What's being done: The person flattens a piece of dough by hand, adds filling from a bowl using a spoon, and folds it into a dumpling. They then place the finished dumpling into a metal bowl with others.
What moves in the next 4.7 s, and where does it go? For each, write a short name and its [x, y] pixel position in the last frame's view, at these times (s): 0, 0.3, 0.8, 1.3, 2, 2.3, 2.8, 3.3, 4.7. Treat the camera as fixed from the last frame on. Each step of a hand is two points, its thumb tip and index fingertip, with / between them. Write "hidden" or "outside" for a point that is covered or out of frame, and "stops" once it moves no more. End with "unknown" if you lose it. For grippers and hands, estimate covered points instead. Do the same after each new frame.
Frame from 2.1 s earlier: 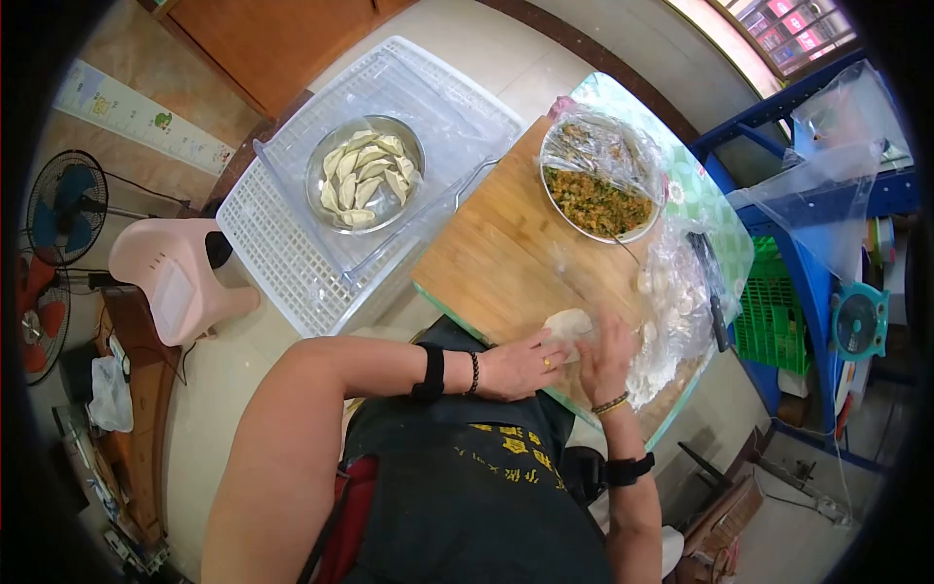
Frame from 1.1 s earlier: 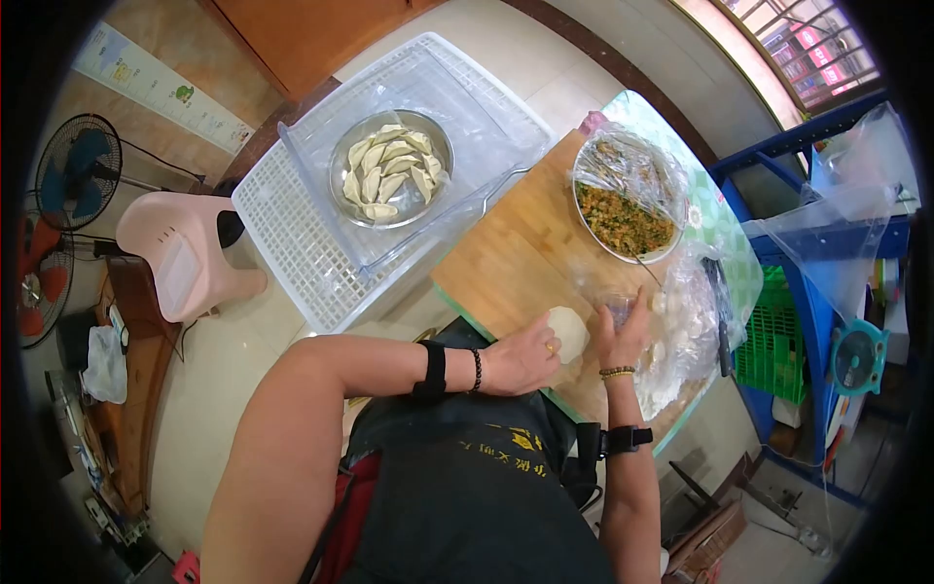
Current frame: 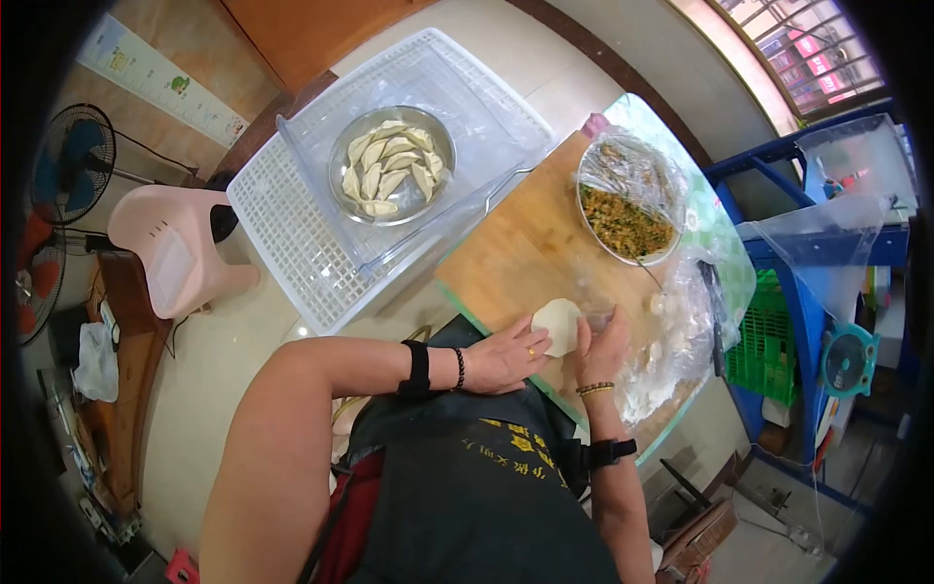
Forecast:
round dough dumpling wrapper: [556, 327] [558, 324] [560, 327] [559, 320] [578, 332] [598, 326] [566, 314] [562, 310] [563, 270]
metal spoon: [647, 272] [647, 272] [647, 272] [647, 272] [647, 272] [647, 272] [644, 267] [653, 253] [650, 256]
clear glass bottle: [593, 304] [620, 320] [636, 318] hidden hidden hidden hidden hidden hidden
left hand: [523, 386]/[543, 357] [534, 384]/[548, 358] [513, 318]/[509, 315] [517, 317]/[512, 334] [578, 319]/[583, 328] [605, 308]/[618, 316] [569, 287]/[586, 298] [566, 289]/[580, 301] [565, 245]/[582, 257]
right hand: [580, 323]/[619, 305] [612, 333]/[647, 313] [623, 339]/[628, 332] [539, 349]/[540, 343] [575, 352]/[580, 354] [644, 325]/[664, 316] [644, 277]/[654, 268] [661, 270]/[662, 259] [659, 251]/[650, 253]

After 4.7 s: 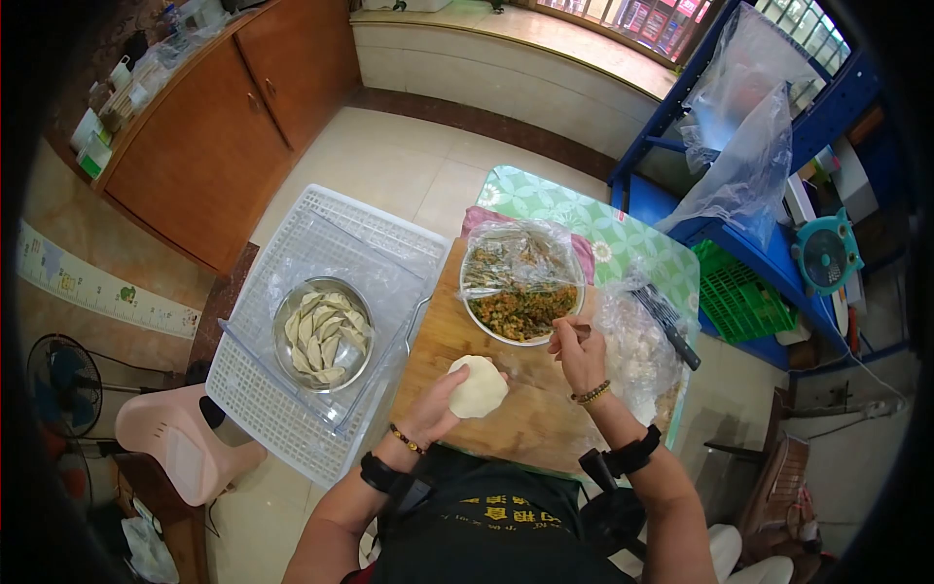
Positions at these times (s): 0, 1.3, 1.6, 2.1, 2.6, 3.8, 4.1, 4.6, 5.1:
round dough dumpling wrapper: [476, 385] [481, 351] [480, 354] [475, 356] [474, 352] [483, 345] [503, 339] [504, 352] [502, 352]
metal spoon: [556, 327] [565, 329] [554, 334] [560, 333] [556, 334] [568, 332] [560, 342] [534, 368] [535, 370]
left hand: [468, 365]/[492, 363] [470, 329]/[490, 327] [468, 333]/[491, 331] [463, 334]/[485, 333] [460, 330]/[485, 330] [465, 319]/[490, 320] [481, 306]/[514, 305] [477, 317]/[513, 322] [474, 317]/[509, 320]
right hand: [559, 321]/[554, 326] [576, 322]/[568, 325] [558, 337]/[554, 332] [568, 326]/[560, 329] [564, 327]/[557, 329] [591, 332]/[579, 331] [584, 344]/[575, 344] [544, 391]/[543, 379] [552, 391]/[550, 386]

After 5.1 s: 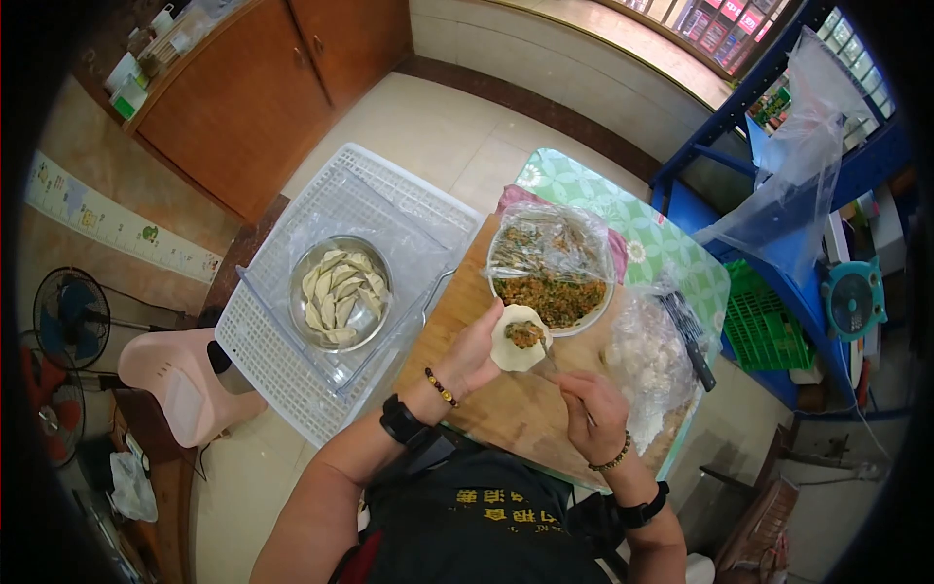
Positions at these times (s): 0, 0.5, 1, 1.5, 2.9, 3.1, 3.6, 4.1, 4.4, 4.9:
round dough dumpling wrapper: [520, 339] [515, 342] [507, 350] [499, 355] [500, 350] [502, 351] [498, 350] [502, 347] stops
metal spoon: [552, 364] [553, 374] [575, 344] [573, 331] [582, 324] [581, 320] [582, 322] [589, 332] [553, 371] [538, 382]
left hand: [497, 298]/[533, 306] [495, 301]/[532, 307] [483, 307]/[527, 325] stops
right hand: [565, 388]/[565, 382] [561, 402]/[564, 389] [593, 367]/[590, 361] [582, 340]/[581, 333] [604, 317]/[593, 322] [593, 318]/[586, 320] [603, 320]/[592, 321] [612, 331]/[600, 329] [571, 383]/[567, 373] [551, 405]/[550, 401]

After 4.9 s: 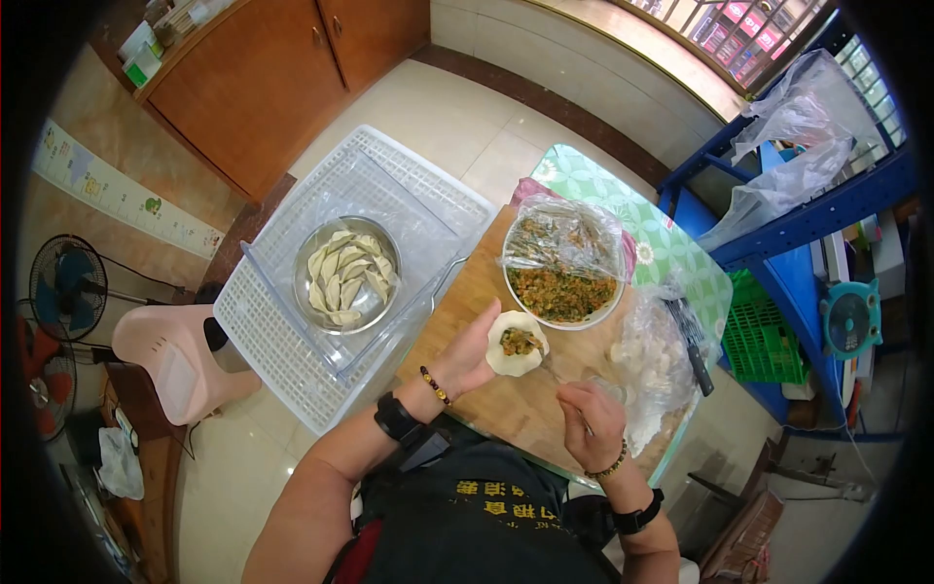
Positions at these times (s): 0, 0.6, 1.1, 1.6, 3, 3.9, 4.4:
round dough dumpling wrapper: [517, 343] [517, 344] [520, 342] [509, 362] [519, 459] stops
metal spoon: [553, 372] [553, 376] [589, 360] [574, 326] [584, 339] stops
left hand: [494, 300]/[535, 319] [498, 302]/[537, 320] [501, 299]/[540, 314] [488, 315]/[534, 340] [517, 422]/[544, 445] [516, 424]/[542, 452] [519, 426]/[541, 454]
right hand: [563, 397]/[564, 393] [567, 402]/[566, 397] [613, 383]/[607, 378] [584, 341]/[582, 326] [544, 452]/[547, 452] [537, 455]/[535, 457] [536, 458]/[538, 454]

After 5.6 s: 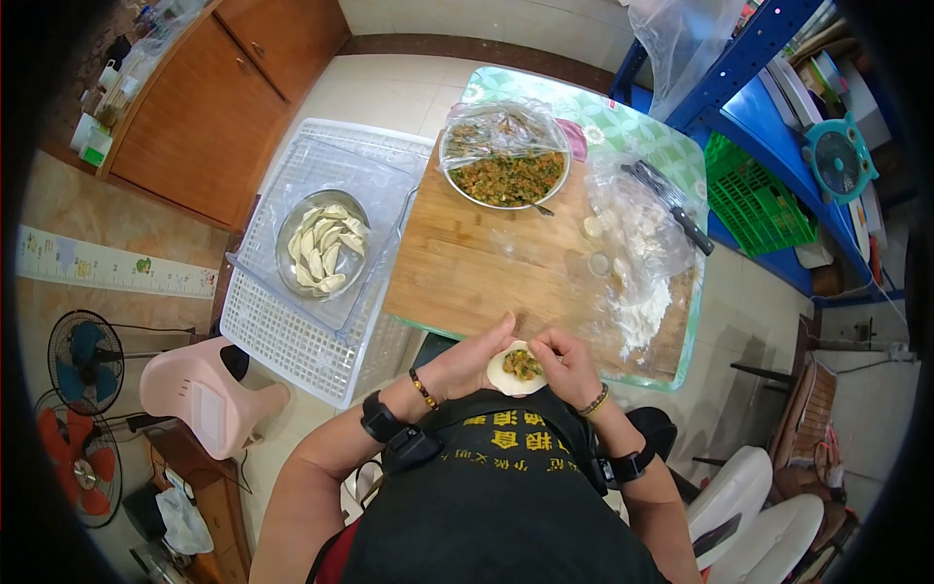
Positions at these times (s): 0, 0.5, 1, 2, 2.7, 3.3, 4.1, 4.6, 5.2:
round dough dumpling wrapper: [517, 368] [516, 369] [513, 369] [521, 367] [518, 347] stops
left hand: [508, 314]/[543, 354] [504, 318]/[534, 350] [514, 318]/[530, 354] [513, 312]/[545, 349] [492, 299]/[533, 323] [494, 296]/[538, 315] [526, 357]/[537, 334] [524, 343]/[535, 324] [527, 349]/[538, 336]
right hand: [531, 346]/[532, 350] [530, 349]/[531, 346] [522, 352]/[524, 350] [527, 340]/[530, 341] [543, 337]/[546, 340] [531, 372]/[532, 351] [535, 353]/[544, 334] [543, 349]/[549, 328] [545, 352]/[552, 344]

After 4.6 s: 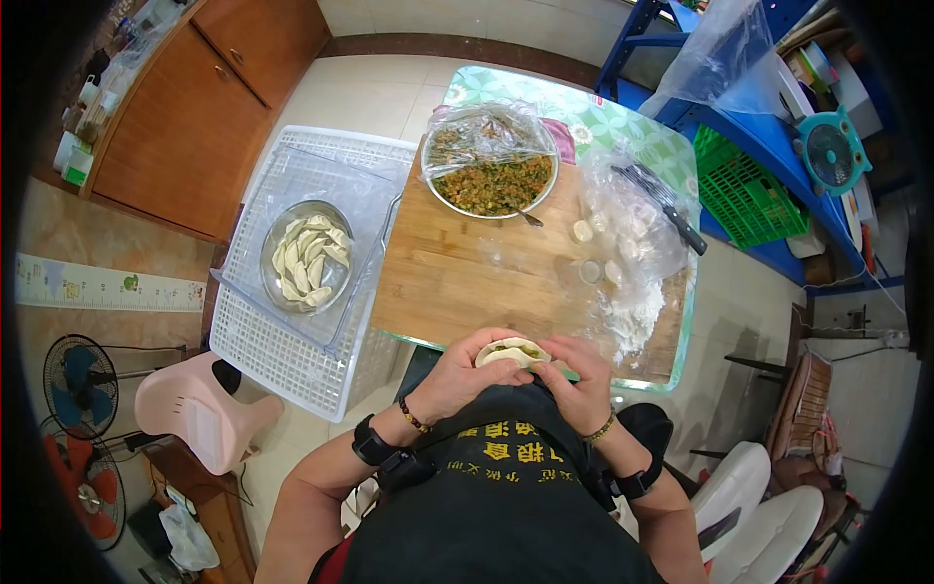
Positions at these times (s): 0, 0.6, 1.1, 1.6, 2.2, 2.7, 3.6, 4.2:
round dough dumpling wrapper: [512, 355] [512, 361] [511, 367] [512, 372] [520, 367] [521, 368] [526, 375] [507, 357]
left hand: [516, 362]/[526, 340] [519, 368]/[530, 353] [521, 375]/[535, 356] [522, 383]/[530, 343] [524, 383]/[537, 353] [527, 383]/[542, 357] [527, 391]/[543, 371] [511, 366]/[523, 343]
right hand: [535, 367]/[541, 344] [538, 370]/[544, 361] [535, 373]/[545, 366] [535, 376]/[539, 369] [536, 368]/[542, 365] [528, 370]/[534, 363] [513, 375]/[518, 360] [529, 377]/[540, 351]

